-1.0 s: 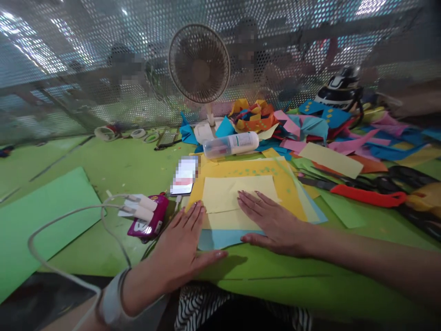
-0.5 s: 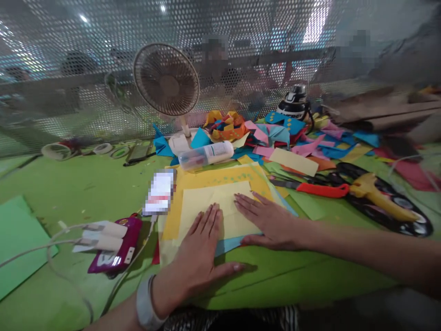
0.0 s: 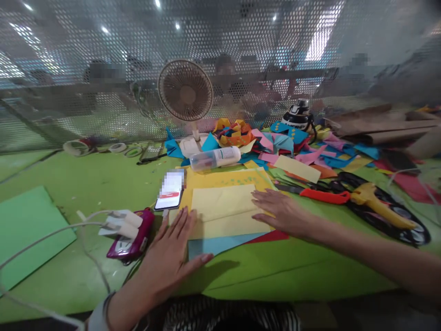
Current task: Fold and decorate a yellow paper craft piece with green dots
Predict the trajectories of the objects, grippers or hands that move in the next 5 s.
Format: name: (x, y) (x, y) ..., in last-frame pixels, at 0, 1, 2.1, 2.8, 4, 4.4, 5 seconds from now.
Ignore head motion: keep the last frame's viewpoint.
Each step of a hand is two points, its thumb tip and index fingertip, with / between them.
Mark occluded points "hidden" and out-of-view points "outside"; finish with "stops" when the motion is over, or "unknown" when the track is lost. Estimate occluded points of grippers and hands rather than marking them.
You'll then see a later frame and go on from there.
pale yellow folded paper: (222, 224) (233, 195) (234, 207) (234, 202) (237, 204) (232, 197) (234, 191)
left hand: (207, 256)/(197, 212) (224, 186)/(224, 192) (227, 194)/(224, 204) (230, 198)/(234, 203) (233, 199)/(235, 207) (225, 192)/(228, 197) (224, 191)/(226, 192)
right hand: (255, 219)/(249, 204) (249, 198)/(232, 195) (246, 224)/(231, 223) (237, 210)/(236, 204) (236, 209)/(238, 211) (242, 194)/(241, 192) (240, 192)/(240, 193)

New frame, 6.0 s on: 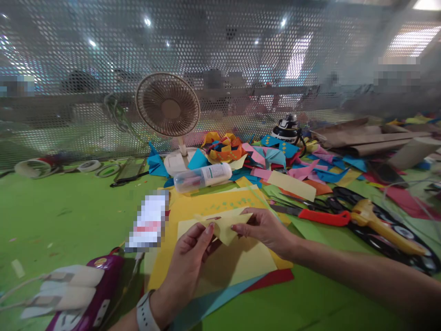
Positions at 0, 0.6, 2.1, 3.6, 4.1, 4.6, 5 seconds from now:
pale yellow folded paper: (227, 227) (224, 232) (220, 231) (231, 254) (224, 238) (225, 220) (230, 236)
left hand: (216, 229)/(216, 229) (235, 244)/(232, 237) (233, 243)/(234, 246) unknown
right hand: (235, 228)/(233, 227) (233, 233)/(238, 235) (231, 237)/(237, 241) (251, 264)/(264, 263) (261, 232)/(255, 239) (245, 233)/(242, 237) (244, 234)/(252, 245)

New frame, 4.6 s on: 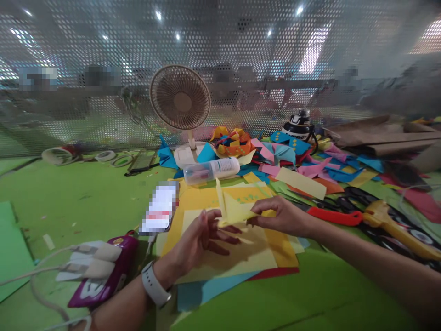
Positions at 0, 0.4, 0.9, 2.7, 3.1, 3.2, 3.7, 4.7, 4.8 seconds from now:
pale yellow folded paper: (233, 211) (237, 226) (231, 217) (222, 219) (217, 221) (216, 221) (212, 219) (217, 223) (216, 222)
black scissors: (331, 204) (331, 204) (331, 204) (354, 200) (344, 208) (334, 224) (265, 250) (261, 247) (261, 247)
left hand: (219, 217)/(233, 221) (234, 226)/(229, 224) (228, 220)/(225, 226) (216, 219)/(214, 221) (214, 217)/(210, 223) (213, 217)/(210, 223) (211, 216)/(213, 220) (213, 220)/(213, 226) (213, 221)/(213, 226)
right hand: (252, 224)/(248, 228) (252, 224)/(259, 235) (247, 209)/(257, 225) (336, 208)/(332, 204) (351, 218)/(351, 215) (337, 237)/(337, 234) (270, 272)/(279, 263) (262, 266)/(274, 261) (262, 266)/(274, 262)

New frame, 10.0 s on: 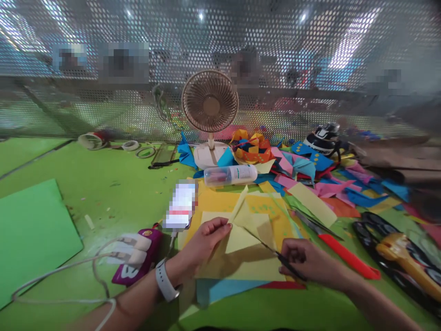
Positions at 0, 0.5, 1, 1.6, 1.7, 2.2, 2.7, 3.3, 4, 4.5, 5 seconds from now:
pale yellow folded paper: (240, 228) (241, 234) (249, 247) (242, 247) (242, 246) (239, 242) (240, 239) (239, 238) (241, 239) (241, 244) (241, 247)
black scissors: (277, 254) (288, 232) (295, 232) stops
left hand: (234, 228)/(234, 228) (235, 228)/(234, 234) (239, 237)/(238, 245) (235, 244)/(239, 232) (232, 242)/(238, 232) (229, 237)/(235, 233) (229, 239)/(233, 236) (228, 239)/(233, 236) (229, 238)/(233, 236) (229, 243)/(236, 236) (227, 256)/(238, 250)
right hand: (276, 273)/(286, 266) (294, 241)/(298, 242) (303, 234)/(298, 230) (263, 251)/(253, 246) (264, 248)/(253, 244) (254, 248)/(249, 247) (251, 242)/(250, 243) (254, 240)/(247, 237) (253, 244)/(255, 249) (252, 238)/(255, 244) (250, 236)/(253, 243)

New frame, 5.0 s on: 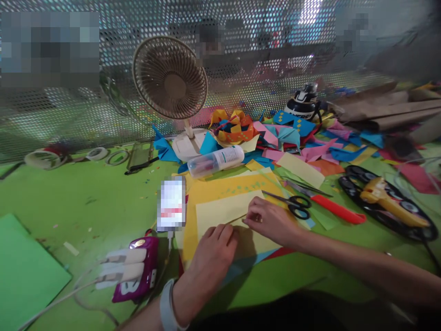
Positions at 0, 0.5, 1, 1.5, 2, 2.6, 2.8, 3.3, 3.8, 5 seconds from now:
pale yellow folded paper: (240, 231) (242, 231) (243, 231) (244, 232) (245, 230) (244, 229) (245, 229) (247, 229) (246, 229) (249, 227)
left hand: (228, 244)/(238, 235) (228, 243)/(239, 233) (233, 245)/(241, 234) (234, 245)/(241, 235) (234, 246)/(242, 233) (238, 246)/(242, 237) (243, 248)/(244, 236) (251, 251)/(247, 235) (248, 250)/(246, 237) (253, 226)/(241, 250)
right hand: (246, 218)/(251, 224) (245, 216)/(250, 222) (244, 217)/(250, 221) (245, 216)/(249, 219) (253, 250)/(245, 222) (253, 250)/(244, 223) (253, 251)/(244, 223) (261, 248)/(252, 218) (249, 230)/(265, 237) (252, 231)/(269, 232)

